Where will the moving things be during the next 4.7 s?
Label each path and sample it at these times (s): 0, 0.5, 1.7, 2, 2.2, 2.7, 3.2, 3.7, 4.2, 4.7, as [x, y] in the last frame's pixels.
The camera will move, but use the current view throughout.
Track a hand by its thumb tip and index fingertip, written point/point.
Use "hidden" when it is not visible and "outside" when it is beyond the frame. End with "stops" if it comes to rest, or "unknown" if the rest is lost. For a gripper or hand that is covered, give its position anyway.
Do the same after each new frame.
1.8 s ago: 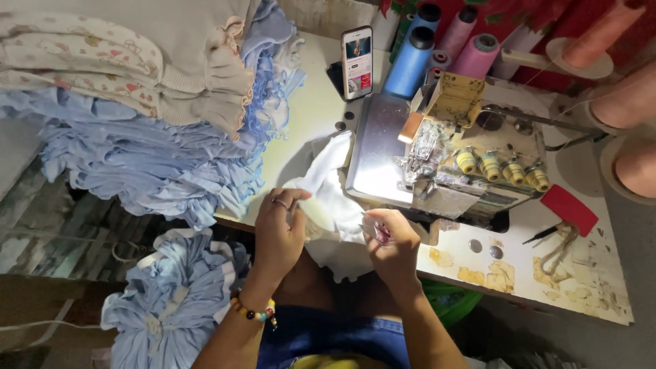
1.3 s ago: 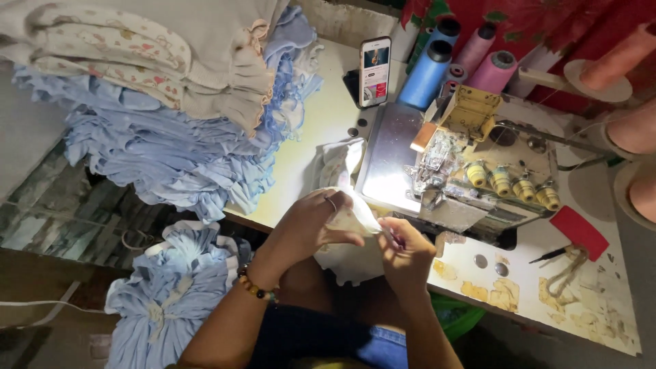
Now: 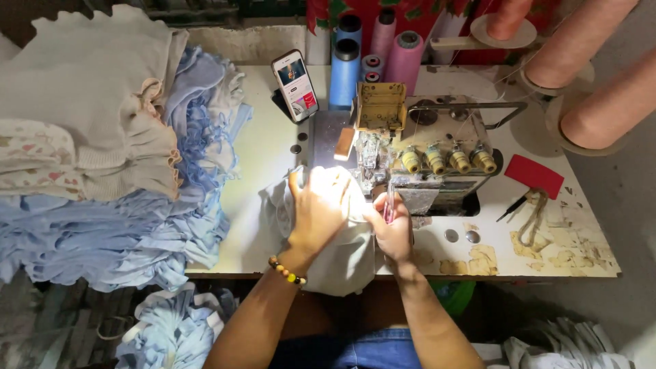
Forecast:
white ruffled baby garment with printed sleeves: [336, 246] [331, 237] [327, 234] [332, 241] [330, 238] [334, 186] [305, 194] [305, 187] [302, 182] [299, 177]
small metal thread snips: [390, 205] [391, 207] [401, 205] [372, 205] [375, 227] [375, 249] [390, 245] [387, 239] [387, 236] [382, 226]
left hand: [346, 187]/[347, 182] [355, 182]/[360, 167] [337, 187]/[330, 188] [349, 197]/[345, 189] [359, 255]/[347, 208] [325, 191]/[318, 169] [346, 206]/[353, 193] [346, 193]/[354, 183] [347, 191]/[357, 189] [346, 201]/[350, 184]
right hand: [361, 209]/[373, 208] [373, 207]/[380, 204] [379, 201]/[385, 191] [348, 201]/[362, 202] [360, 213]/[364, 213] [366, 225]/[364, 226] [382, 221]/[381, 224] [377, 217]/[377, 220] [373, 216]/[376, 216] [371, 209]/[372, 205]

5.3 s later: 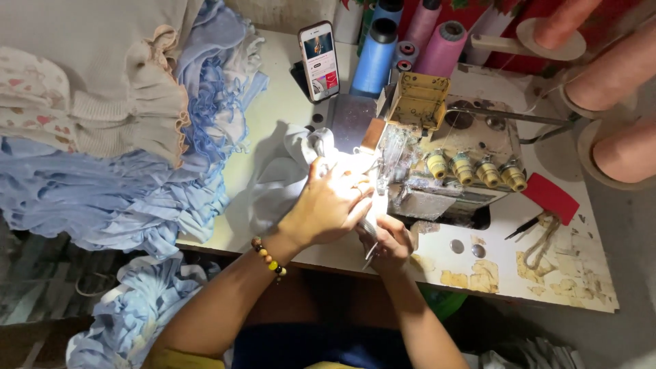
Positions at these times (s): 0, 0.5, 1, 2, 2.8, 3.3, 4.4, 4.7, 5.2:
white ruffled baby garment with printed sleeves: [302, 179] [298, 182] [306, 182] [305, 191] [324, 187] [328, 187] [301, 202] [301, 203] [305, 206]
small metal thread snips: [371, 253] [380, 236] [383, 228] [383, 230] [377, 245] [379, 246] [387, 226] stops
left hand: [373, 201]/[371, 187] [371, 193]/[364, 180] [362, 228]/[345, 217] [336, 233]/[345, 242] [303, 191]/[327, 168] [330, 200]/[322, 192] [366, 229]/[359, 234] [366, 220]/[371, 217] [368, 226]/[376, 214]
right hand: [358, 227]/[365, 227] [369, 209]/[375, 207] [367, 212]/[378, 204] [373, 216]/[376, 202] [370, 221]/[372, 219] [371, 220]/[375, 219] [364, 223]/[395, 198] [378, 211]/[401, 197] [381, 208]/[398, 198]

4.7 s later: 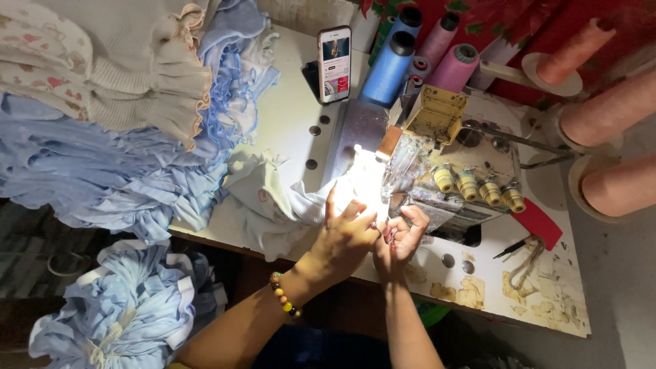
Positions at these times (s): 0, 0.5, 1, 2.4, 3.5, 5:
white ruffled baby garment with printed sleeves: [308, 205] [310, 207] [310, 221] [335, 223] [323, 175] [96, 6]
small metal thread snips: [391, 237] [393, 237] [397, 244] [400, 216] [393, 220] hidden
left hand: [372, 229]/[377, 227] [372, 235]/[381, 224] [381, 191]/[377, 173] [335, 150]/[343, 147] [318, 142]/[337, 129] outside
right hand: [382, 221]/[406, 210] [386, 219]/[405, 211] [381, 222]/[389, 235] [382, 224]/[411, 231] [363, 228]/[363, 207] [285, 246]/[278, 245]

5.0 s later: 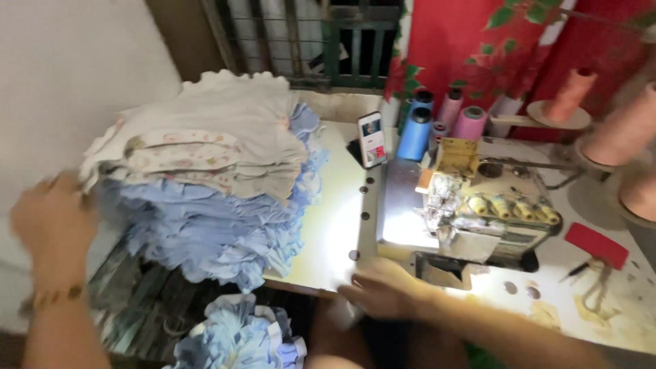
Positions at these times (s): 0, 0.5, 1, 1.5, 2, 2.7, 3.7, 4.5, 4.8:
small metal thread snips: hidden outside outside outside outside hidden [424, 280] [431, 281] [430, 283]
white ribbed baby garment with printed sleeves: hidden outside outside outside outside outside [373, 264] [380, 249] [381, 244]
left hand: [90, 191]/[77, 188] [354, 297]/[357, 295] unknown
right hand: [351, 283]/[346, 283] outside outside outside outside [452, 358]/outside [430, 267]/[419, 256] [424, 266]/[424, 254] [423, 266]/[423, 256]

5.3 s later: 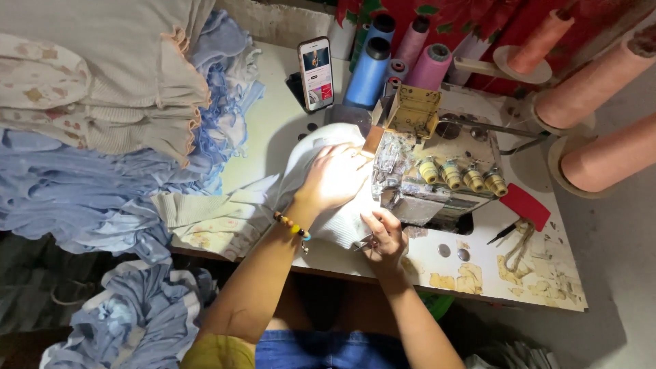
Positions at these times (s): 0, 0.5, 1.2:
right hand: [356, 226]/[362, 212] [355, 224]/[363, 211] [502, 182]/[494, 184]

